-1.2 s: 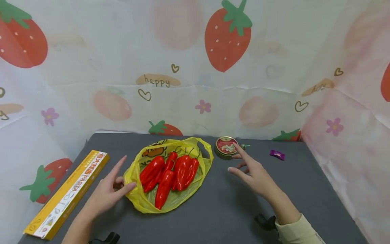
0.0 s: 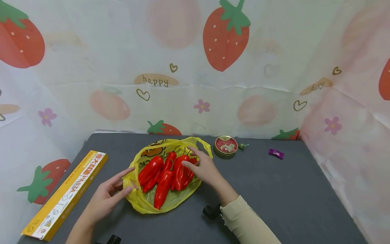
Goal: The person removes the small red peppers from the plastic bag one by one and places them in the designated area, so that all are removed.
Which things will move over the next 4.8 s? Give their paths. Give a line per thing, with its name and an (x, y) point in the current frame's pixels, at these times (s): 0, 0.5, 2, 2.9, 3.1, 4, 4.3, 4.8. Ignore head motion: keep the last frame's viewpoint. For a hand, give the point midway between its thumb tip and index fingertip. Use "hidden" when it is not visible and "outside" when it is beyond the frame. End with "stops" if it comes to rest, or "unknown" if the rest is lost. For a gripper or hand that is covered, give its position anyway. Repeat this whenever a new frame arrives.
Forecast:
red pepper: (182, 172) (180, 175) (244, 171) (285, 183) (289, 185) (296, 189) stops
right hand: (183, 152) (178, 157) (238, 153) (273, 164) (275, 167) (285, 166) (282, 160) (261, 161)

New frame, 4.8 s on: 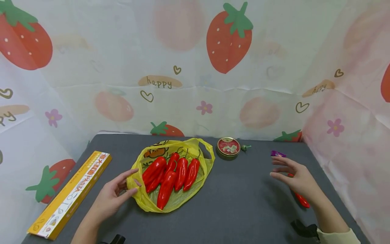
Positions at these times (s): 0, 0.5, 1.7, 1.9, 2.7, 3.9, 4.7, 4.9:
red pepper: (192, 174) (192, 174) (192, 174) (191, 175) (192, 177) (233, 180) (272, 184) (280, 186)
right hand: (263, 162) (237, 162) (194, 159) (191, 160) (187, 163) (220, 164) (259, 165) (266, 167)

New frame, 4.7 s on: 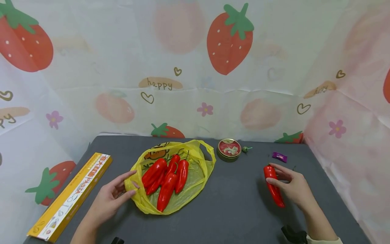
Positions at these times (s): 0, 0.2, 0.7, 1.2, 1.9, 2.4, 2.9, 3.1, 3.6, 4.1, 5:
red pepper: (274, 186) (281, 188) (290, 194) (291, 193) stops
right hand: (260, 167) (267, 169) (274, 176) (277, 174) (280, 171) (254, 163) (229, 164) (219, 163) (200, 160) (185, 160) (177, 163)

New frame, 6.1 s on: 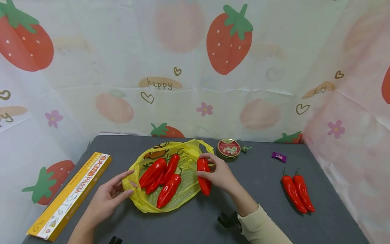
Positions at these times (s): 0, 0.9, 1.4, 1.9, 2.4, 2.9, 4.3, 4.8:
red pepper: (204, 176) (251, 183) (270, 189) (281, 193) stops
right hand: (195, 161) (241, 164) (259, 172) (268, 176) (268, 175) (251, 168) (181, 167) (173, 172)

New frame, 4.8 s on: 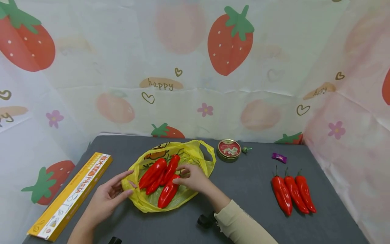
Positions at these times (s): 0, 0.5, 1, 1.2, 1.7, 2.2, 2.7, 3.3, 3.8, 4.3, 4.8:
red pepper: (169, 192) (167, 193) (165, 192) (169, 188) (200, 182) (226, 180) (251, 182) (269, 193) (271, 195) stops
right hand: (173, 172) (173, 174) (168, 172) (171, 168) (198, 161) (220, 162) (244, 163) (257, 174) (258, 178) (257, 172) (233, 161)

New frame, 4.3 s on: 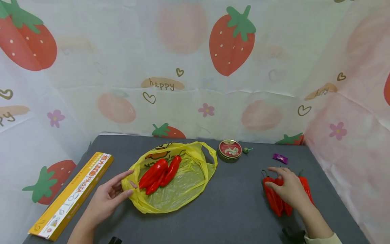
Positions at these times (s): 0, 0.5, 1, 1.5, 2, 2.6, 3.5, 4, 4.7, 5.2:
red pepper: (172, 171) (172, 171) (172, 171) (172, 171) (173, 170) (178, 173) (208, 169) (228, 172) (253, 186) (262, 194)
right hand: (258, 173) (234, 161) (205, 157) (184, 156) (173, 156) (174, 159) (195, 153) (217, 156) (241, 168) (249, 178)

